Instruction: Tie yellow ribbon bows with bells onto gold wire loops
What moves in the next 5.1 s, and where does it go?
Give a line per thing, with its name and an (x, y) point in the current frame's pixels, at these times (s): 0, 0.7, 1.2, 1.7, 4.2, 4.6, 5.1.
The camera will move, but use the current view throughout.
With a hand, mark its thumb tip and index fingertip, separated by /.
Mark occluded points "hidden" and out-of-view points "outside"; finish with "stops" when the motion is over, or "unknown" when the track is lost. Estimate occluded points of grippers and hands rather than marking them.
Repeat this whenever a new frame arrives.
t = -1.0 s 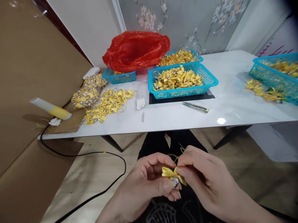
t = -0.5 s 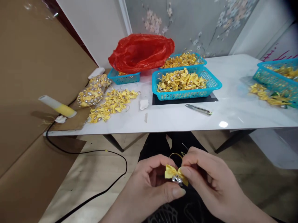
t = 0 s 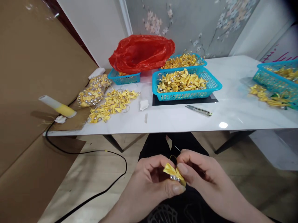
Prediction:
yellow ribbon bow with bell and gold loop: (174, 173) (175, 169) (175, 171) (178, 168) (164, 116) (162, 120) (162, 122)
thin gold thread: (173, 157) (172, 156) (173, 155) hidden (172, 148) (165, 138) hidden
left hand: (187, 188)/(177, 180) (175, 183)/(168, 154) (179, 173)/(175, 165) (177, 170)/(174, 158) (170, 128)/(172, 131) (164, 130)/(165, 137) (159, 131)/(163, 134)
right hand: (178, 165)/(185, 181) (174, 159)/(183, 174) (174, 160)/(183, 176) (178, 153)/(183, 169) unknown

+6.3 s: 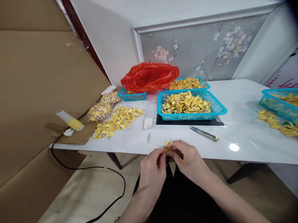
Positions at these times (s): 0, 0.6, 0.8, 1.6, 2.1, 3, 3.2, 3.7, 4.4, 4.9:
yellow ribbon bow with bell and gold loop: (168, 146) (168, 144) (169, 143) (170, 143) (170, 142) (173, 140) (173, 141) (172, 148) (171, 153) (170, 149)
thin gold thread: hidden hidden hidden hidden hidden (181, 134) (182, 139) (177, 138) (171, 142) (166, 159)
left hand: (163, 154)/(168, 155) (164, 153)/(172, 153) (166, 154)/(174, 154) (165, 152)/(172, 156) (166, 151)/(173, 156) (161, 146)/(164, 151) (159, 142)/(158, 148) (160, 148)/(153, 154) (161, 155)/(163, 161) (164, 163)/(167, 171)
right hand: (171, 150)/(167, 151) (176, 149)/(171, 149) (175, 149)/(172, 149) (175, 148)/(170, 151) (177, 149)/(173, 152) (189, 122)/(191, 129) (192, 125)/(193, 132) (186, 138)/(181, 136) (179, 149)/(175, 149) (173, 152)/(172, 160)

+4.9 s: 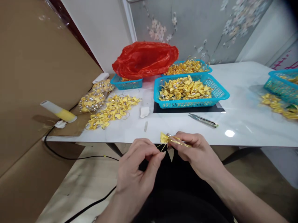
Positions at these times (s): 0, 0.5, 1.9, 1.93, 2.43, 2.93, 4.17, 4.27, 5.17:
yellow ribbon bow with bell and gold loop: (165, 138) (163, 140) (159, 155) (159, 153) (160, 162) (163, 160) (150, 152) (151, 150) (165, 128)
metal thread snips: (203, 120) (203, 120) (203, 120) (203, 120) (203, 120) (203, 120) (203, 120) (203, 120) (202, 111)
thin gold thread: (162, 148) (168, 151) (153, 154) (152, 151) (152, 160) hidden (177, 148) (177, 147) (198, 132)
left hand: (159, 152)/(162, 161) (168, 151)/(168, 155) (157, 143)/(153, 146) (156, 141)/(152, 145) (164, 165)/(162, 162) (168, 166)/(169, 164) (153, 152)/(152, 155) (154, 151)/(153, 154) (168, 129)/(163, 131)
right hand: (169, 141)/(168, 149) (167, 142)/(169, 151) (162, 155)/(164, 165) (163, 155)/(164, 165) (164, 162)/(176, 172) (175, 163)/(183, 172) unknown

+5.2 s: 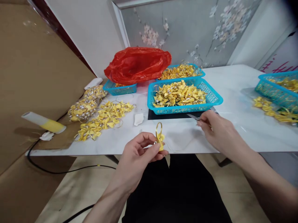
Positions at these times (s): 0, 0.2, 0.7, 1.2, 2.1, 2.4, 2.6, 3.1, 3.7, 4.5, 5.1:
yellow ribbon bow with bell and gold loop: (160, 141) (159, 132) (153, 128) (155, 128) (156, 129) (155, 129) (153, 129) (149, 128) (154, 131) (152, 130) (162, 136)
metal thread snips: (198, 119) (181, 140) (164, 133) (161, 133) (162, 134) (164, 132) (170, 130) (171, 139) (162, 136) (179, 127) (189, 127)
left hand: (163, 142)/(158, 143) (161, 133)/(156, 135) (152, 127)/(150, 129) (156, 127)/(153, 127) (156, 128)/(152, 128) (156, 128)/(152, 129) (155, 127)/(151, 130) (149, 127)/(147, 130) (153, 131)/(150, 134) (152, 128)/(149, 132) (162, 132)/(162, 138)
right hand: (200, 123)/(204, 125) (187, 144)/(184, 145) (169, 137)/(163, 137) (165, 134)/(160, 135) (166, 134)/(160, 134) (170, 134)/(164, 133) (174, 133)/(168, 130) (175, 137)/(171, 144) (166, 135)/(160, 139) (179, 128)/(175, 124) (168, 136)/(162, 143)

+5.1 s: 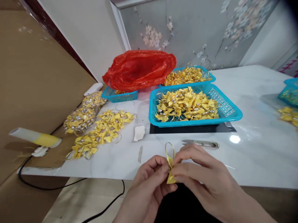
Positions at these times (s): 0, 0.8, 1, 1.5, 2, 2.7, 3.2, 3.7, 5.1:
yellow ribbon bow with bell and gold loop: (171, 168) hidden hidden hidden hidden hidden hidden hidden (101, 148)
left hand: (171, 162)/(170, 170) outside outside outside outside outside outside outside (98, 153)/(105, 151)
right hand: (179, 171)/(171, 183) (202, 213)/outside outside outside outside outside outside outside unknown

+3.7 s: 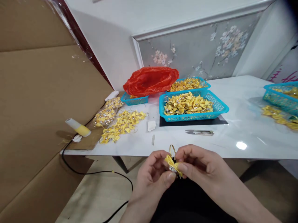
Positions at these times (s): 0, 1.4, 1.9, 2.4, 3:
yellow ribbon bow with bell and gold loop: (173, 165) (127, 129) (129, 121) stops
thin gold thread: hidden hidden (194, 139) (175, 137) (168, 138)
left hand: (176, 171)/(172, 158) (122, 135)/(127, 135) (129, 132)/(132, 130) (149, 130)/(152, 132) (151, 129)/(151, 124)

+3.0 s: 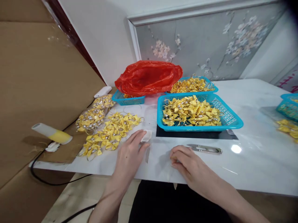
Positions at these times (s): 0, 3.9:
left hand: (146, 142)/(147, 134) outside

